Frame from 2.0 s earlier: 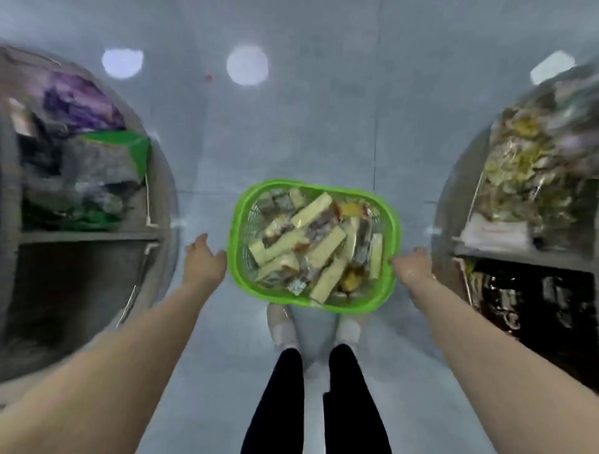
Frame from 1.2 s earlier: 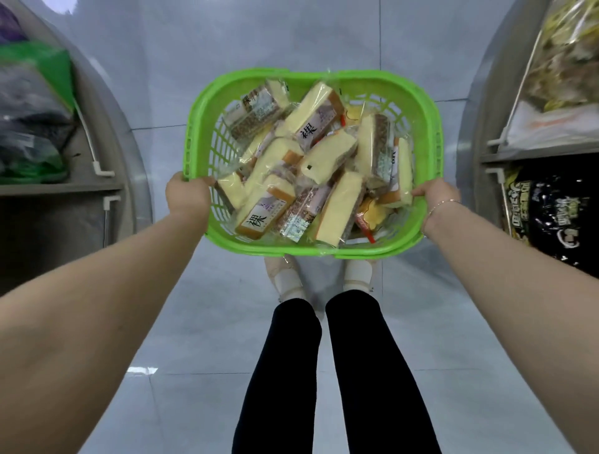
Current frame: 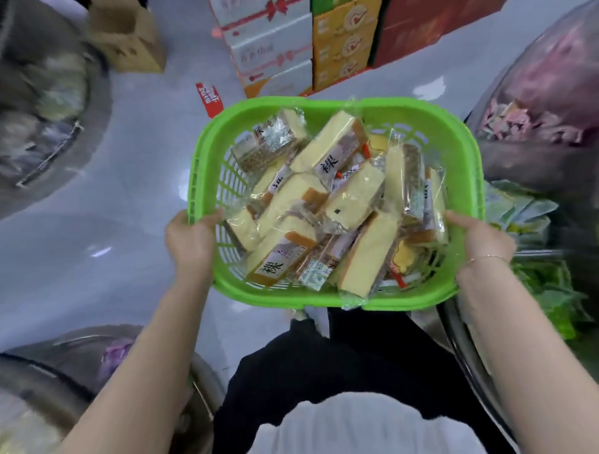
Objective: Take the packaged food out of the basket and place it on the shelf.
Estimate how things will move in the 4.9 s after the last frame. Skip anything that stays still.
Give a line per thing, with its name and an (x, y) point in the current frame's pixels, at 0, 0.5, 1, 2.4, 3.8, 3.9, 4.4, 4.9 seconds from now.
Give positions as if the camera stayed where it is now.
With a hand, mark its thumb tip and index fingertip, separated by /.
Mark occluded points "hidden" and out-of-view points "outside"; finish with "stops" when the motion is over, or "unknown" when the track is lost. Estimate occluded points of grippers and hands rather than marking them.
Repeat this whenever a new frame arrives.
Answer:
green plastic basket: (337, 203) outside outside outside outside outside (538, 5) (501, 43)
left hand: (220, 209)/(213, 215) outside outside outside outside outside (565, 42)/(567, 46) (529, 73)/(533, 83)
right hand: (442, 207)/(470, 225) outside outside outside outside outside outside (484, 16)/(477, 16)

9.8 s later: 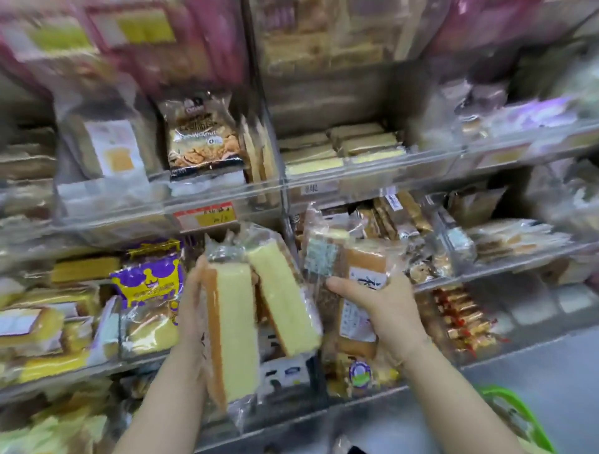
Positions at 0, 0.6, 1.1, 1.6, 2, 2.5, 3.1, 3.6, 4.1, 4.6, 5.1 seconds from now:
wrapped cake slice 1: hidden (216, 127) (344, 125) (316, 167) (339, 127) (339, 127) (339, 127) (339, 127) (339, 127) (339, 127) (308, 157)
wrapped cake slice 2: hidden (264, 114) hidden hidden hidden (307, 130) (307, 130) (307, 130) hidden hidden hidden
wrapped cake slice 3: (324, 257) (360, 179) (380, 136) (374, 117) (380, 115) (387, 111) (387, 111) (388, 112) (403, 96) (390, 76) (373, 128)
wrapped cake slice 4: (363, 300) (333, 96) (369, 104) (406, 115) (393, 117) (387, 160) (385, 155) stops
right hand: (328, 286)/(345, 265) (349, 100)/(345, 68) (372, 122)/(364, 92) (388, 111)/(383, 104) (374, 127)/(362, 102) (399, 171)/(381, 155) (389, 145)/(386, 137) (382, 129)/(378, 108) (398, 89)/(373, 114) (390, 97)/(376, 88) (380, 147)/(365, 122)

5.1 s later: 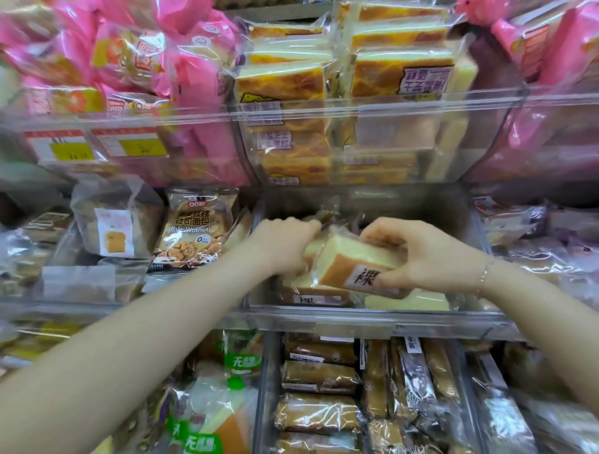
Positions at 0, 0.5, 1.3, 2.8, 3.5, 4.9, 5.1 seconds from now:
wrapped cake slice 1: (304, 262) (324, 241) (317, 258) (325, 246) (326, 249) hidden hidden
wrapped cake slice 2: hidden hidden (311, 226) (323, 215) (325, 219) hidden hidden
wrapped cake slice 3: (360, 267) (299, 277) (318, 279) (318, 279) (318, 279) hidden hidden
left hand: (306, 257)/(315, 228) (305, 247)/(323, 215) (300, 262)/(326, 235) (291, 236)/(307, 200) (320, 248)/(322, 207) outside outside
right hand: (376, 284)/(360, 250) (319, 293)/(303, 286) (333, 207)/(338, 212) (358, 229)/(355, 225) (340, 227)/(343, 213) outside outside

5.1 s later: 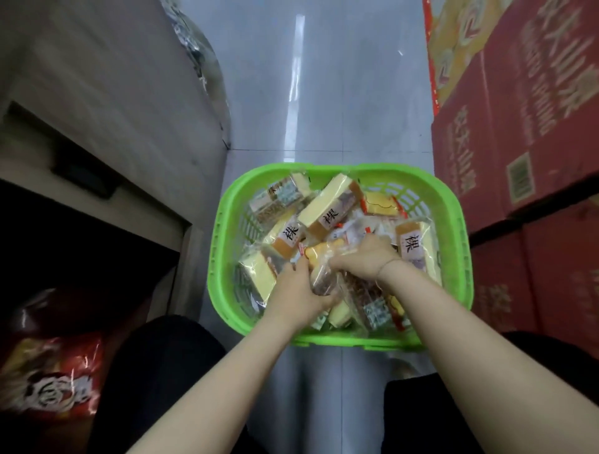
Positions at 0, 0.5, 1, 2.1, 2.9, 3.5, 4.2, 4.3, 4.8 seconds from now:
wrapped cake slice 5: (326, 276) (284, 267) (300, 266) hidden hidden hidden hidden hidden hidden
wrapped cake slice 6: (286, 233) (276, 225) (290, 225) hidden hidden hidden hidden hidden hidden
wrapped cake slice 8: (365, 300) (368, 229) (375, 233) hidden hidden hidden hidden hidden hidden
left hand: (340, 295)/(315, 269) (301, 269)/(285, 243) (314, 270)/(286, 261) unknown
right hand: (328, 258)/(349, 245) (334, 178)/(365, 169) (362, 180)/(372, 181) unknown

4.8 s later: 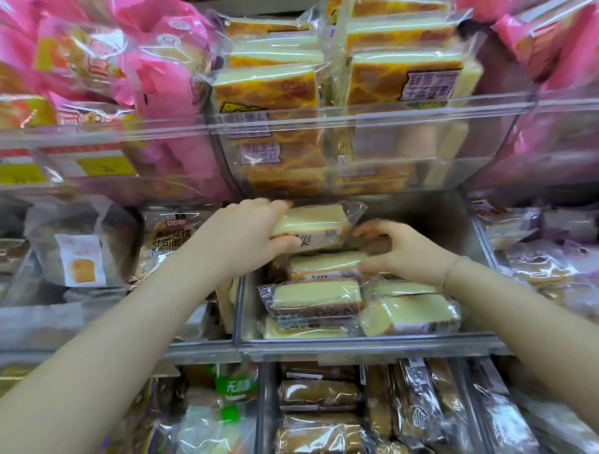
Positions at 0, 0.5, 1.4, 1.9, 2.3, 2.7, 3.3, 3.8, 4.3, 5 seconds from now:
wrapped cake slice 5: (314, 300) (314, 300) (421, 236) (397, 236) (336, 253) (352, 254) (479, 209) (544, 196) (427, 248) (321, 314)
wrapped cake slice 6: (326, 266) (306, 271) (319, 283) (333, 293) stops
wrapped cake slice 7: (312, 227) (314, 231) (319, 282) (320, 302) (315, 304) (315, 304) (315, 304) (315, 304) (315, 304) (304, 290)
wrapped cake slice 8: (409, 315) (409, 315) (409, 315) (409, 315) (409, 315) (409, 315) (412, 315) (422, 254) (403, 273) (403, 273)
left hand: (304, 236)/(293, 193) (301, 239)/(296, 195) (312, 288)/(308, 264) (316, 290)/(308, 258) (308, 236)/(304, 215) (339, 292)/(327, 221) (415, 312)/(403, 264) (444, 221)/(410, 228) (350, 292)/(358, 274) (289, 293)/(296, 282)
right hand: (352, 269)/(350, 239) (341, 270)/(362, 254) (447, 196)/(462, 202) (434, 210)/(425, 213) (391, 255)/(371, 243) (388, 251)/(365, 238) (472, 232)/(483, 190) (549, 227)/(558, 176) (443, 282)/(445, 223) (329, 315)/(302, 288)

